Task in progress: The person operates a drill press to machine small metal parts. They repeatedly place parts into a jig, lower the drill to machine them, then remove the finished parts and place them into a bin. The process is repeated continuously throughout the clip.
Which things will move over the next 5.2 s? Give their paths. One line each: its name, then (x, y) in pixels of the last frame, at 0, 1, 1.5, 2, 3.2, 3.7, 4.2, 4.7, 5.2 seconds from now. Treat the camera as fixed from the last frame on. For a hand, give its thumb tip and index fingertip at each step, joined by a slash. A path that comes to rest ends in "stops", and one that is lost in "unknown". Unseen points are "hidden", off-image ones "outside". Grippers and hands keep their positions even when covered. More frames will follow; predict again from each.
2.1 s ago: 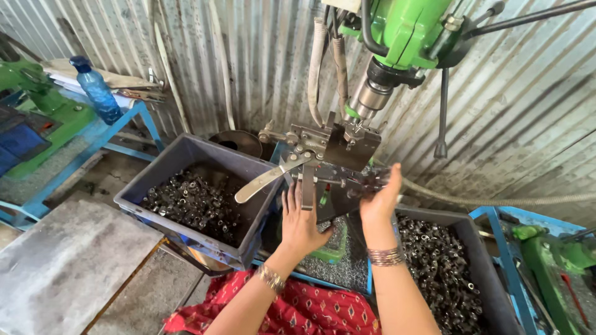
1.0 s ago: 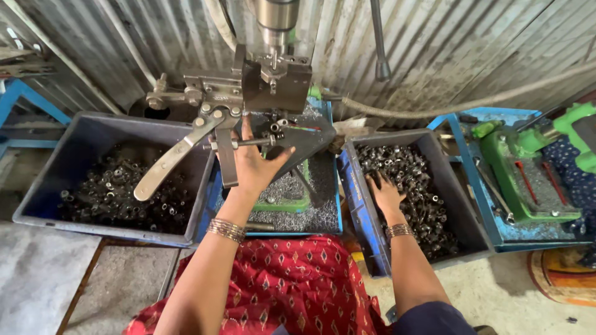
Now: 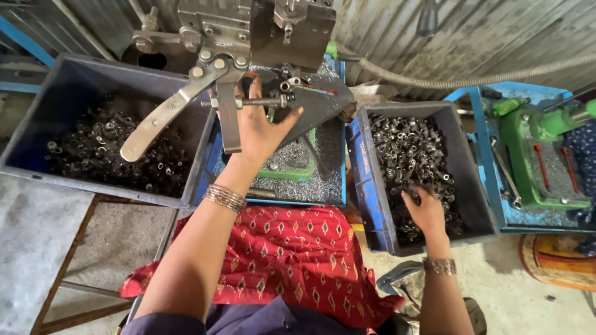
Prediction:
handful of small metal parts: hidden hidden hidden hidden (409, 175) (440, 182) (337, 75) (289, 89) (292, 88)
left hand: (299, 111)/(257, 76) (298, 108)/(265, 81) (300, 110)/(262, 78) (299, 112)/(262, 81) (301, 114)/(257, 76) (306, 118)/(252, 71) (306, 130)/(248, 66) (306, 124)/(251, 66) (303, 123)/(255, 70)
right hand: (400, 191)/(411, 183) (377, 156)/(393, 146) (375, 157)/(392, 148) (372, 157)/(392, 148) (387, 163)/(404, 165) (471, 166)/(450, 165) (369, 51)/(346, 51) (304, 75)/(304, 53) (404, 148)/(402, 153)

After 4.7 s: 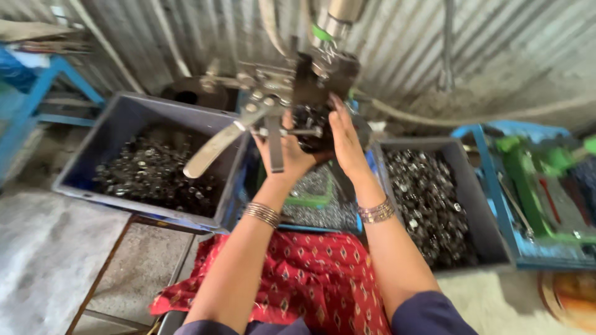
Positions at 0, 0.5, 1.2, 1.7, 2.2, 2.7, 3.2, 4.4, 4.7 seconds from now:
right hand: (333, 111)/(332, 94) (418, 177)/(415, 183) (411, 227)/(419, 219) (403, 215)/(405, 204) (409, 236)/(420, 229) (407, 232)/(419, 226) (408, 228)/(416, 231) stops

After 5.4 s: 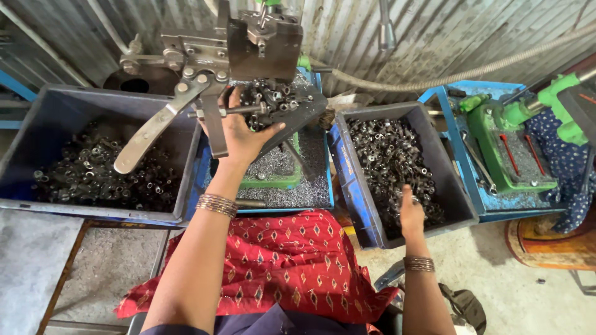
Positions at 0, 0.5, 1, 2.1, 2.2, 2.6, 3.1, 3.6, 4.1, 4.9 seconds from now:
silver toggle clamp lever: (146, 137) (146, 137) (146, 137) (146, 137) (146, 137) (146, 137) (146, 137) (146, 137) (146, 137) (146, 84)
handful of small metal parts: (415, 202) (405, 159) (273, 93) (265, 96) (265, 96) (265, 96) (265, 96) hidden hidden hidden
small metal ring part: hidden hidden hidden hidden hidden hidden (314, 125) (255, 64) (272, 54) hidden
left hand: (282, 128)/(237, 85) (286, 128)/(230, 80) (280, 127)/(229, 86) (276, 127)/(222, 92) (267, 132)/(221, 103) (255, 133)/(248, 117) (313, 133)/(314, 122) (259, 62)/(244, 60) (257, 51)/(273, 46) (187, 61)/(148, 11)
right hand: (406, 176)/(397, 198) (432, 140)/(407, 149) (274, 84)/(279, 73) (328, 118)/(329, 111) (337, 143)/(339, 136) (372, 196)/(378, 196) (371, 194)/(375, 196) stops

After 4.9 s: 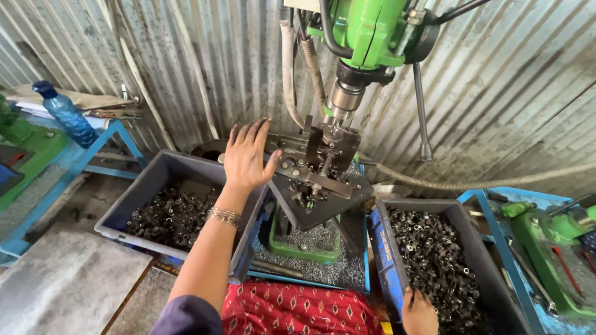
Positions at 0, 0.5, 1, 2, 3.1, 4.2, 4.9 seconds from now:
three-spoke drill feed handle: (421, 110) (421, 110) (419, 105) (437, 98) (432, 91) (419, 87) (418, 88)
left hand: (280, 150)/(265, 119) (277, 152)/(268, 123) (275, 151)/(267, 123) (278, 149)/(265, 119) (261, 145)/(253, 128) (272, 151)/(261, 146) (272, 149)/(261, 145)
right hand: (407, 279)/(410, 282) (489, 155)/(498, 149) outside (454, 142)/(459, 109) (426, 125)/(439, 128) (413, 96)/(420, 93) (414, 95)/(422, 91)

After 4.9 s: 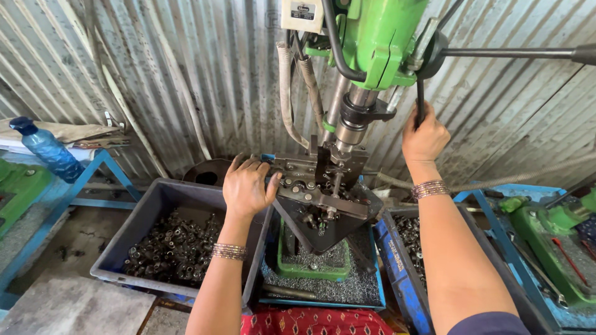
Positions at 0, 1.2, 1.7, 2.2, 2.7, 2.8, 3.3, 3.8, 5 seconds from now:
silver toggle clamp lever: (253, 181) (254, 181) (254, 181) (254, 181) (255, 182) (254, 182) (253, 183) (248, 219) (248, 219)
three-spoke drill feed handle: (420, 100) (422, 101) (421, 101) (421, 100) (419, 98) (418, 97) (415, 94) (427, 111) (424, 107)
left hand: (279, 173)/(266, 170) (279, 173)/(267, 168) (279, 174)/(267, 169) (278, 173)/(266, 169) (278, 173)/(267, 169) (278, 173)/(266, 169) (278, 173)/(267, 165) (305, 184)/(302, 171) (341, 231)/(339, 224)
right hand: (416, 107)/(423, 102) (418, 102)/(421, 96) (418, 101)/(420, 96) (417, 98)/(419, 93) (416, 95)/(419, 91) (415, 95)/(419, 89) (413, 89)/(416, 82) (430, 139)/(435, 127) (429, 136)/(434, 126)

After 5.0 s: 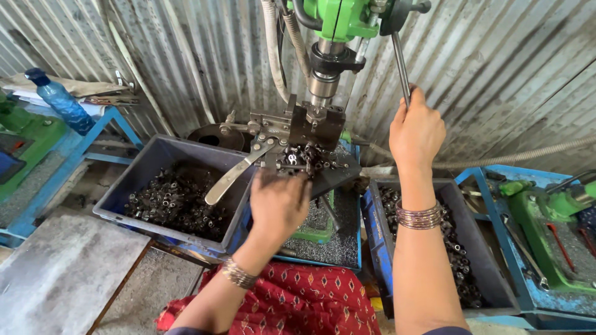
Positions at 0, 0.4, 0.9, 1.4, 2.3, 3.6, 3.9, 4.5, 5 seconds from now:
silver toggle clamp lever: (229, 179) (229, 179) (229, 179) (229, 179) (222, 169) hidden hidden hidden hidden
three-spoke drill feed handle: (401, 70) (399, 62) (398, 59) (399, 66) (401, 70) (381, 63) (387, 66) stops
small metal ring part: hidden hidden (327, 154) (318, 139) hidden hidden hidden hidden hidden
left hand: (307, 188)/(307, 182) (345, 176)/(342, 161) (334, 173)/(335, 165) (326, 138)/(321, 128) (242, 136)/(222, 118) (361, 101)/(362, 84) (391, 86)/(394, 70) (379, 76)/(383, 61) (382, 73)/(386, 58)
right hand: (403, 101)/(411, 91) (400, 94)/(408, 84) (400, 92)/(406, 81) (401, 96)/(408, 89) (402, 99)/(408, 96) (396, 84)/(397, 65) (404, 77)/(401, 59) stops

